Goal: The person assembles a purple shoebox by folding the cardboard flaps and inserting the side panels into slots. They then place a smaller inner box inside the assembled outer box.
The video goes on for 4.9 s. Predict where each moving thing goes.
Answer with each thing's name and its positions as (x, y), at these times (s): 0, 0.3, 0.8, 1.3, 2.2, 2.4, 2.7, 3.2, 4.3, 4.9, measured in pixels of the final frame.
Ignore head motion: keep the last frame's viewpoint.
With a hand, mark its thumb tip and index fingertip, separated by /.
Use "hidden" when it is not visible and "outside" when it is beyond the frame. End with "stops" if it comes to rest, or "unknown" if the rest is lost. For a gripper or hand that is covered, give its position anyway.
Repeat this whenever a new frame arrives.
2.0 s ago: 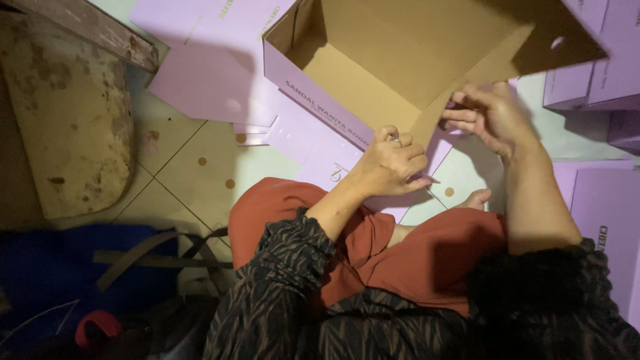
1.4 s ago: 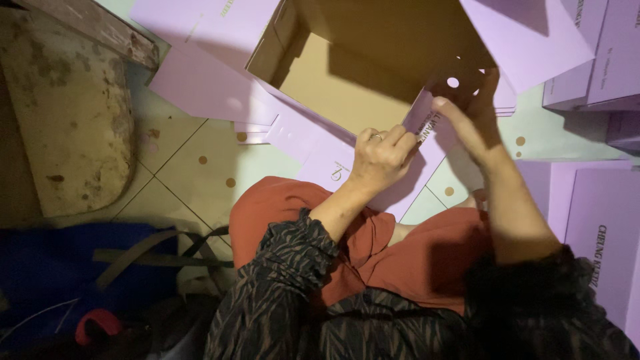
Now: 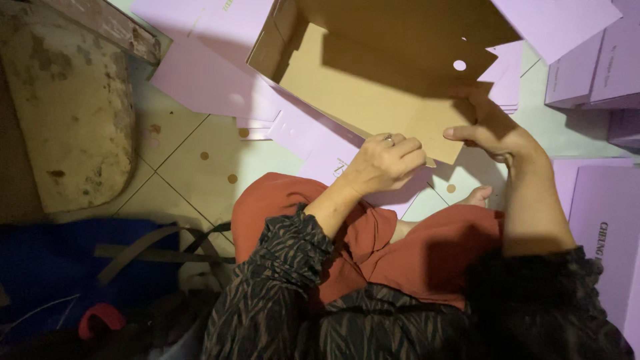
purple cardboard shoebox: (385, 65) (374, 65) (370, 63) (364, 59) (342, 56) (340, 54) (336, 53) (346, 52) (361, 61) (371, 64)
left hand: (421, 163)/(411, 161) (413, 154)/(414, 150) (401, 146)/(401, 149) (404, 141)/(405, 139) (394, 114)/(390, 110) (385, 112)/(385, 91) (378, 104)/(372, 94) (394, 121)/(386, 119) (391, 134)/(385, 127) (393, 134)/(386, 135)
right hand: (452, 137)/(459, 100) (454, 127)/(457, 84) (457, 125)/(454, 82) (445, 132)/(488, 83) (425, 139)/(457, 70) (419, 127)/(460, 65) (414, 134)/(447, 74) (400, 141)/(419, 88) (433, 96)/(444, 91) (450, 96)/(440, 99)

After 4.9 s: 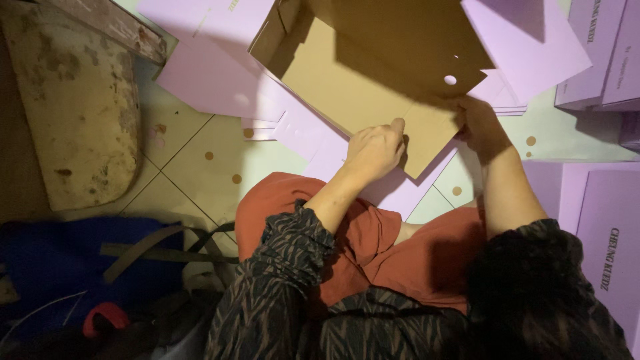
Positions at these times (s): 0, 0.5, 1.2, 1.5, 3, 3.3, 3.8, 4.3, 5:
purple cardboard shoebox: (378, 65) (372, 52) (369, 54) (367, 54) (366, 54) (367, 55) (366, 53) (370, 53) (372, 55)
left hand: (400, 137)/(392, 137) (395, 148)/(395, 137) (393, 134)/(388, 136) (390, 128)/(385, 134) (390, 122)/(384, 132) (391, 122)/(385, 133) (389, 126)/(389, 125) (390, 130)/(393, 129) (389, 133)/(383, 135)
right hand: (458, 98)/(448, 101) (423, 116)/(417, 105) (406, 132)/(406, 138) (405, 134)/(404, 140) (397, 134)/(392, 141) (395, 132)/(390, 139) (392, 135)/(393, 140) (394, 139)/(395, 146) (403, 125)/(401, 144)

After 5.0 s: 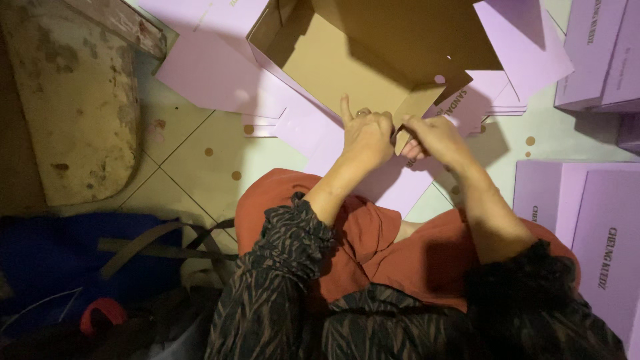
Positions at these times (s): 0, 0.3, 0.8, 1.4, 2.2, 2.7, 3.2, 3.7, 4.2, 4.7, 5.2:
purple cardboard shoebox: (375, 52) (379, 53) (386, 59) (393, 57) (384, 55) (382, 53) (380, 57) (373, 52) (387, 55) (434, 69) (433, 70)
left hand: (391, 131)/(385, 133) (386, 135)/(388, 138) (392, 139)/(387, 138) (387, 138)/(378, 135) (386, 134)/(383, 136) (393, 139)/(383, 134) (382, 129)/(379, 132) (386, 127)/(381, 131) (388, 136)/(389, 135) (393, 147)/(396, 144) (383, 159)/(382, 159)
right hand: (406, 123)/(403, 143) (404, 133)/(399, 144) (402, 138)/(401, 150) (397, 137)/(393, 146) (394, 138)/(390, 143) (392, 140)/(394, 144) (392, 141)/(392, 144) (395, 142)/(393, 141) (392, 146)/(395, 155) (405, 140)/(401, 130) (396, 154)/(398, 152)

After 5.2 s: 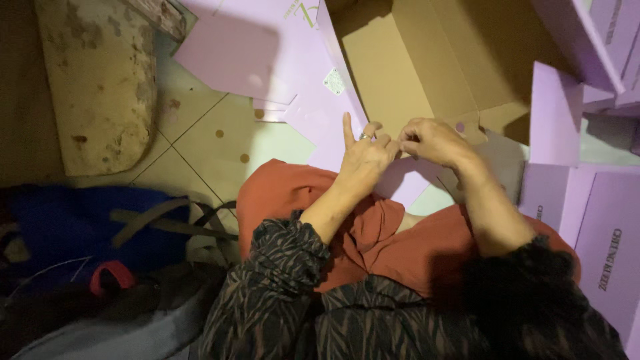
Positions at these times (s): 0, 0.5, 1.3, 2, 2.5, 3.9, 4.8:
purple cardboard shoebox: (445, 65) (441, 66) (436, 58) (459, 36) (438, 30) (417, 35) (383, 50)
left hand: (390, 151)/(389, 151) (388, 152)/(389, 151) (378, 139)/(379, 137) (346, 105)/(366, 95) (352, 104)/(364, 97) (371, 125)/(383, 121) (374, 130)/(384, 124)
right hand: (403, 148)/(406, 146) (400, 144)/(405, 146) (395, 137)/(393, 130) (442, 138)/(443, 122) (477, 86)/(486, 92) (477, 86)/(485, 79) (440, 98)/(434, 87)

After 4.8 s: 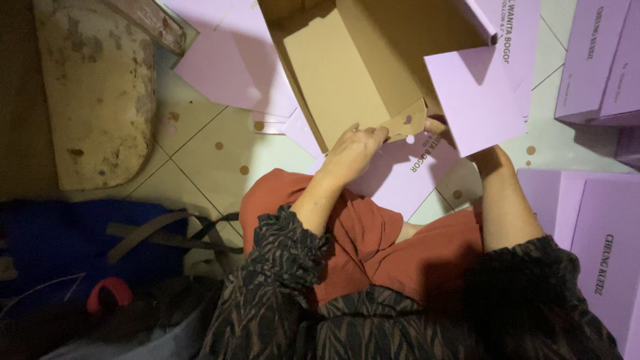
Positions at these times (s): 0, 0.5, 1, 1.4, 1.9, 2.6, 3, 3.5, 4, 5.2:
purple cardboard shoebox: (380, 65) (382, 63) (375, 67) (380, 68) (372, 69) (360, 74) (357, 77) (354, 76) (353, 78) (353, 88)
left hand: (372, 142)/(382, 136) (401, 131)/(388, 110) (387, 125)/(392, 118) (391, 120)/(388, 120) (389, 115)/(386, 117) (396, 113)/(387, 114) (404, 115)/(391, 127) (405, 111)/(402, 108) (405, 114)/(402, 113) (403, 128)/(403, 121)
right hand: (435, 111)/(429, 100) (424, 105)/(420, 100) (400, 131)/(397, 140) (402, 133)/(400, 136) (410, 127)/(404, 131) (406, 130)/(402, 126) (412, 124)/(409, 117) (414, 123)/(412, 114) (422, 117)/(424, 105) (442, 109)/(449, 93)

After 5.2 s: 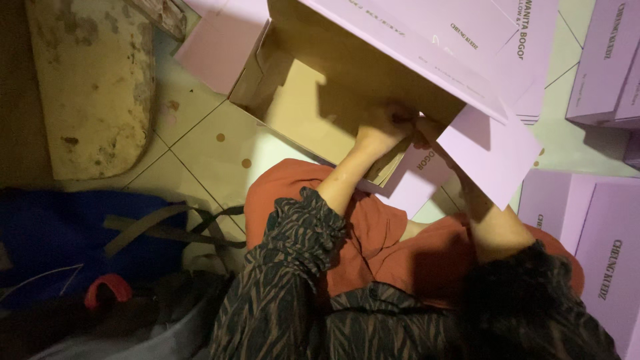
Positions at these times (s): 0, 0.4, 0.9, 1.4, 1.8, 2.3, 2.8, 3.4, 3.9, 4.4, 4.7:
purple cardboard shoebox: (360, 80) (359, 80) (358, 82) (382, 74) (455, 83) (493, 121) (412, 160) (389, 211) (437, 267) (462, 308) (451, 309)
left hand: (410, 124)/(410, 116) (408, 123)/(409, 114) (414, 140)/(408, 126) (425, 121)/(420, 100) (309, 50)/(298, 31) (329, 55)/(344, 57) (311, 126)/(308, 123) (297, 151)/(288, 140) (267, 178)/(263, 149) (289, 235)/outside (287, 249)/(208, 196)
right hand: (452, 106)/(460, 88) (437, 102)/(445, 83) (484, 92)/(501, 70) (521, 70)/(544, 46) (586, 66)/(618, 37) (631, 73)/outside (563, 165)/(603, 140) (539, 241)/(544, 227) outside outside outside

